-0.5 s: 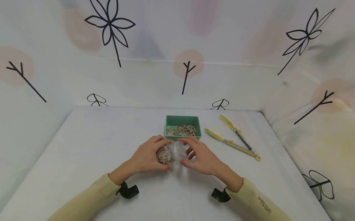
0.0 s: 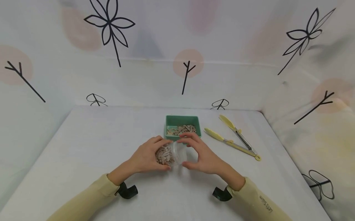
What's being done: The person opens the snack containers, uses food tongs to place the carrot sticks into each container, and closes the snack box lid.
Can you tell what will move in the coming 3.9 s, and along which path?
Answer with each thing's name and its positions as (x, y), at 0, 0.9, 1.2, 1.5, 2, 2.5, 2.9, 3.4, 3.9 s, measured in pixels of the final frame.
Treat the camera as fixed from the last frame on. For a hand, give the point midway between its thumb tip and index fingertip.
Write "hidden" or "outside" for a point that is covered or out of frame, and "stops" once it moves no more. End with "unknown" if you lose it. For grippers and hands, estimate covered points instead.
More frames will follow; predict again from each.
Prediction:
clear plastic jar of seeds: (166, 154) (166, 155) (166, 154) (165, 154) (165, 153) (165, 154) (166, 154) (165, 151) (157, 143)
clear round screw lid: (179, 153) (179, 154) (178, 152) (178, 153) (178, 151) (178, 153) (180, 153) (177, 149) (163, 138)
left hand: (177, 156) (176, 157) (176, 156) (175, 156) (175, 155) (176, 156) (177, 156) (175, 153) (164, 143)
right hand: (184, 154) (182, 157) (180, 151) (181, 151) (181, 151) (182, 157) (181, 154) (181, 149) (188, 147)

